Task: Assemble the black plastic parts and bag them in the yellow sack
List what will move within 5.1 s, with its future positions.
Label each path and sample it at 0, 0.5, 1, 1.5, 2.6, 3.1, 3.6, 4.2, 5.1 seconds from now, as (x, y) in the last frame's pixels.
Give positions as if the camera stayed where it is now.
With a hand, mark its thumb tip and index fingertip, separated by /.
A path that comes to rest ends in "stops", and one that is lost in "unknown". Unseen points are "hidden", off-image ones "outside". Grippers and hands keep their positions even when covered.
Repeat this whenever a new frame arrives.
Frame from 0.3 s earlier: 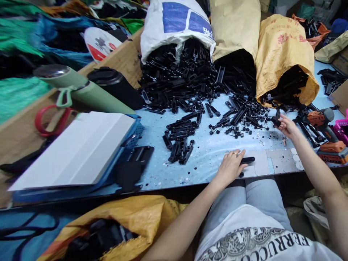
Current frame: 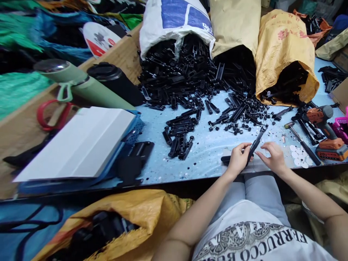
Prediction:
black plastic hinged assembly: (228, 159) (246, 158) (244, 158) (244, 158) (237, 161) (240, 160) (236, 160) (238, 160) (248, 159)
long black plastic strip: (256, 144) (261, 161) (260, 162) (261, 159) (255, 160) (264, 161) stops
left hand: (251, 148)/(253, 144) (257, 168)/(253, 152) (256, 170)/(252, 152) (256, 166)/(252, 154) (247, 138)/(248, 131) (247, 133)/(247, 132) (226, 153)/(224, 155) (225, 156)/(228, 151) (246, 161)/(245, 158)
right hand: (256, 155)/(256, 148) (265, 166)/(271, 161) (264, 165)/(270, 161) (265, 162)/(271, 157) (257, 156)/(254, 160) (255, 167)/(251, 155) (256, 166)/(251, 155) (257, 166)/(251, 154) (261, 165)/(269, 159)

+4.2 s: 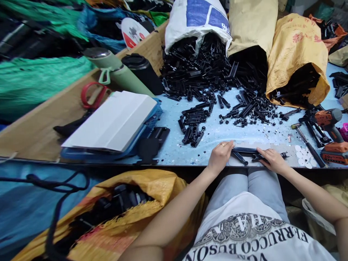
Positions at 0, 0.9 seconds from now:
black plastic hinged assembly: (244, 152) (253, 152)
left hand: (232, 146)/(235, 143) (251, 154)/(250, 152)
right hand: (261, 160)/(256, 148) (265, 160)/(273, 155)

